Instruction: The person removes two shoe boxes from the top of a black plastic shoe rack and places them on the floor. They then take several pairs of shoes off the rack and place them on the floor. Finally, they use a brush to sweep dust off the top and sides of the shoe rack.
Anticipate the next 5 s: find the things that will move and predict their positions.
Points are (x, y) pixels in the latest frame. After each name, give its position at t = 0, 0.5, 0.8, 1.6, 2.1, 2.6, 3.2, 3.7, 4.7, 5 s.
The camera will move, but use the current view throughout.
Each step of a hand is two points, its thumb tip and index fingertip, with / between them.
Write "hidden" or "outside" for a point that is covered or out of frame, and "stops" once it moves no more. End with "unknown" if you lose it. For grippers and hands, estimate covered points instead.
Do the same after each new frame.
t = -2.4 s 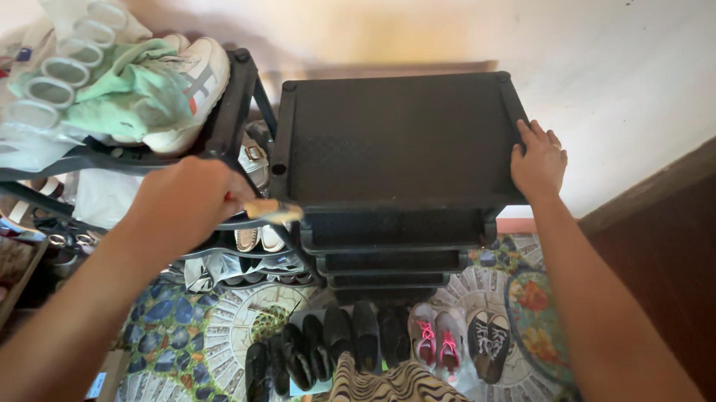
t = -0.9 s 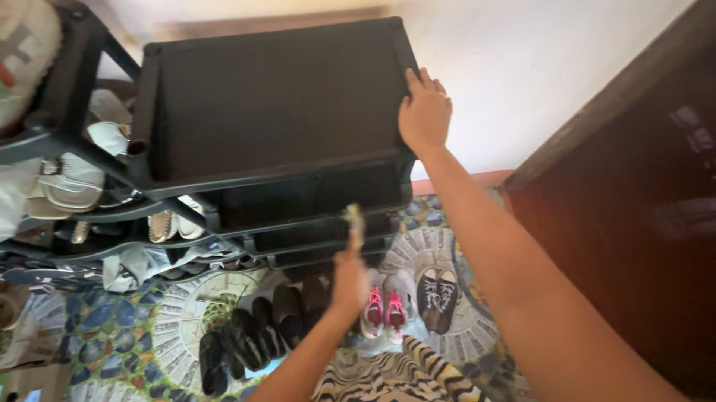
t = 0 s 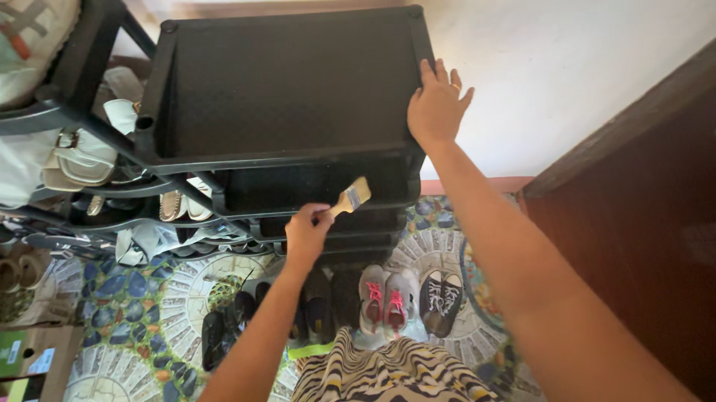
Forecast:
small wooden-handled paintbrush: (348, 200) (370, 196) (374, 175) (364, 164) (357, 156) hidden hidden (238, 204) (235, 205) (231, 183)
left hand: (330, 213)/(327, 205) (361, 192)/(364, 189) (358, 165)/(355, 159) (347, 146)/(342, 143) (339, 138)/(334, 122) (357, 148)/(355, 144) (251, 141)/(240, 142) (229, 227)/(238, 210) (220, 217)/(230, 206) (230, 194)/(237, 180)
right hand: (420, 93)/(426, 62) (423, 92)/(428, 61) (422, 91)/(427, 59) (420, 81)/(423, 50) (417, 79)/(419, 51) (417, 83)/(420, 56) (414, 81)/(418, 52) (418, 78)/(419, 51) (431, 88)/(433, 72) (366, 113)/(374, 109)

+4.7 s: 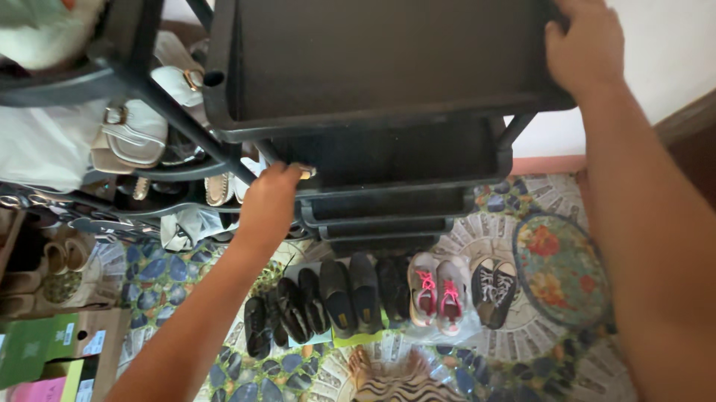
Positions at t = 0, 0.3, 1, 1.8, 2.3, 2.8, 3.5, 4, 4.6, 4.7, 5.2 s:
small wooden-handled paintbrush: (304, 173) (296, 148) (299, 164) (302, 111) (311, 107) (317, 121) (345, 147) (368, 169) (389, 121) (392, 115) (313, 119)
left hand: (287, 186)/(299, 174) (294, 162)/(302, 146) (286, 166)/(301, 153) (292, 131)/(302, 119) (299, 119)/(305, 111) (297, 137)/(299, 134) (312, 85)/(325, 69) (345, 184)/(358, 170) (328, 96)/(324, 83) (353, 110)/(350, 98) (307, 121)/(305, 114)
right hand: (553, 30)/(558, 9) (487, 55)/(495, 51) (406, 106)/(405, 89) (403, 105)/(404, 85) (403, 106)/(404, 86) (403, 111)/(404, 90) (416, 110)/(404, 93) (443, 107)/(421, 95) (450, 101)/(420, 87) (449, 102)/(417, 89) (454, 107)/(420, 97)

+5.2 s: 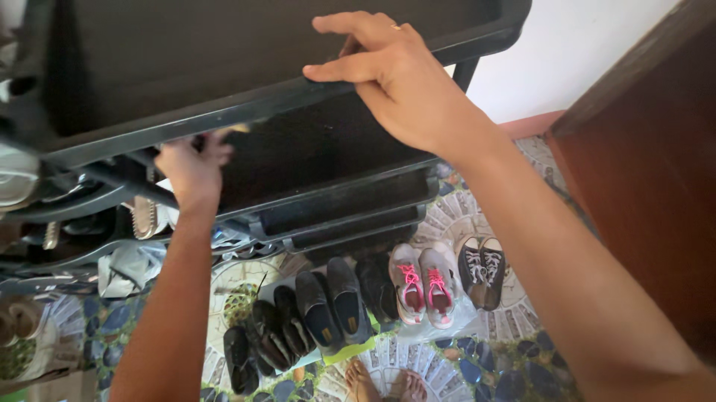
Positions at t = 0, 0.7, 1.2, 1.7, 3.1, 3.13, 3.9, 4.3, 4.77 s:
small wooden-handled paintbrush: (230, 130) (215, 179) (205, 224) (229, 216) (432, 153) (435, 160) (420, 76) hidden hidden
left hand: (222, 133)/(219, 125) (197, 188)/(198, 164) (181, 252)/(186, 241) (222, 226)/(217, 221) (407, 164)/(407, 157) (406, 168)/(407, 161) (366, 27)/(368, 23) outside (268, 22)/(255, 15)
right hand: (363, 81)/(312, 75) (358, 92)/(313, 88) (357, 92)/(312, 90) (362, 95)/(316, 91) (379, 89)/(331, 90) (378, 89)/(331, 89) (433, 34)/(422, 14) (432, 12)/outside (419, 25)/(415, 7)

